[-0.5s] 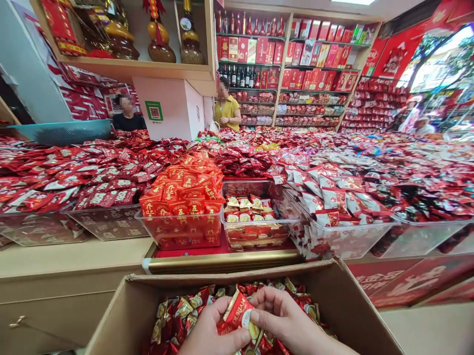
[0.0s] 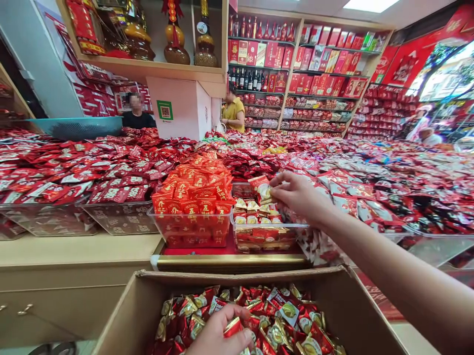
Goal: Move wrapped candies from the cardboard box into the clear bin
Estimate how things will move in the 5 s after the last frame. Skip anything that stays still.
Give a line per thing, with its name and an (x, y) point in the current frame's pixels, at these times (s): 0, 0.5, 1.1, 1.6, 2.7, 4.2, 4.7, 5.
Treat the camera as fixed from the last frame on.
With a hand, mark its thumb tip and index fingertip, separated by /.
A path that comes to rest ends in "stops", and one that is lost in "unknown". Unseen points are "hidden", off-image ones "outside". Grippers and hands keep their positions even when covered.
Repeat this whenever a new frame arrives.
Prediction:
red and gold wrapped candy: (235, 329) (238, 339) (238, 337) (238, 336) (242, 301) (239, 209) hidden hidden
left hand: (253, 333)/(249, 320) (253, 350)/(251, 333) (252, 349)/(254, 328) (242, 352)/(247, 313) (232, 288)/(239, 296) unknown

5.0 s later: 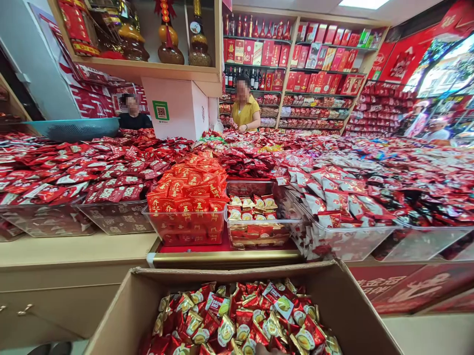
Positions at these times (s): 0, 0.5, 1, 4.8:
red and gold wrapped candy: hidden (244, 325) (248, 301) hidden

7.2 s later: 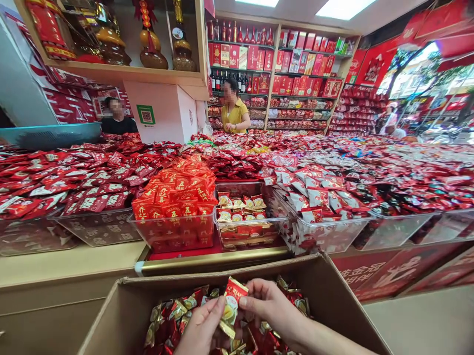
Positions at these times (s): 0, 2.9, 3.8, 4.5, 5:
red and gold wrapped candy: hidden hidden (239, 323) (231, 325) (232, 301)
red and gold wrapped candy: hidden hidden (213, 313) (201, 307) (192, 305)
left hand: (227, 300)/(239, 305) (240, 338)/(243, 303) (232, 312)/(229, 294) (225, 304)/(216, 287) (210, 292)/(212, 290)
right hand: (237, 308)/(242, 304) (242, 346)/(234, 323) (242, 322)/(245, 308) (240, 338)/(247, 318) (230, 306)/(237, 294)

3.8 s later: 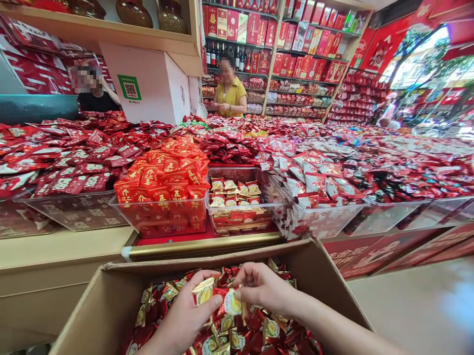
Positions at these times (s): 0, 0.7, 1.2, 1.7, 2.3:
red and gold wrapped candy: (230, 302) (222, 305) (222, 284) (220, 198) (219, 200)
red and gold wrapped candy: (204, 293) (190, 289) (181, 287) (184, 283) (186, 281)
left hand: (223, 292)/(220, 275) (215, 286)/(207, 269) (200, 275)/(202, 272) (203, 274)/(203, 274) (204, 274)/(204, 275)
right hand: (232, 302)/(236, 288) (229, 317)/(238, 297) (220, 289)/(228, 277) (223, 202)/(229, 198) (226, 209)/(226, 205)

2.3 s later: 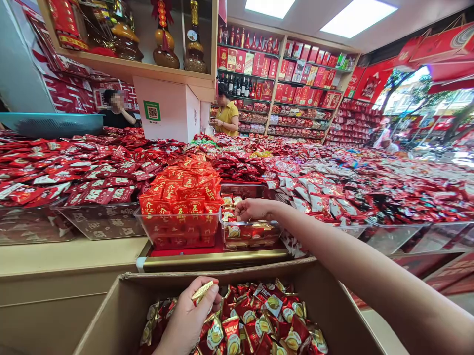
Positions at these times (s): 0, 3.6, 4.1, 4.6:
red and gold wrapped candy: (203, 292) (212, 324) (197, 303) (224, 284)
left hand: (220, 285)/(218, 286) (228, 319)/(235, 313) (189, 267)/(211, 266) (233, 303)/(232, 291)

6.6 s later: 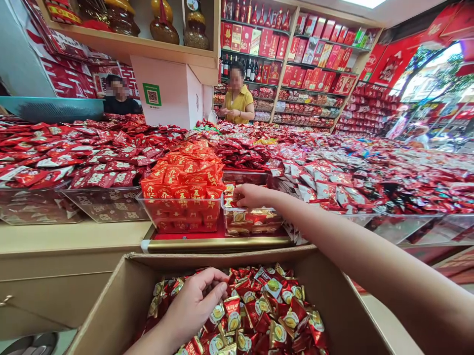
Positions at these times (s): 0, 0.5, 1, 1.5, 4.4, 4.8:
left hand: (227, 283)/(230, 287) (229, 286)/(232, 290) (229, 287)/(232, 290) (231, 289)/(232, 293) (240, 321)/(242, 292) (244, 292)/(247, 287)
right hand: (240, 206)/(236, 205) (243, 205)/(237, 204) (243, 205)/(238, 204) (237, 208)/(233, 206) (247, 308)/(242, 308) (248, 273)/(245, 277)

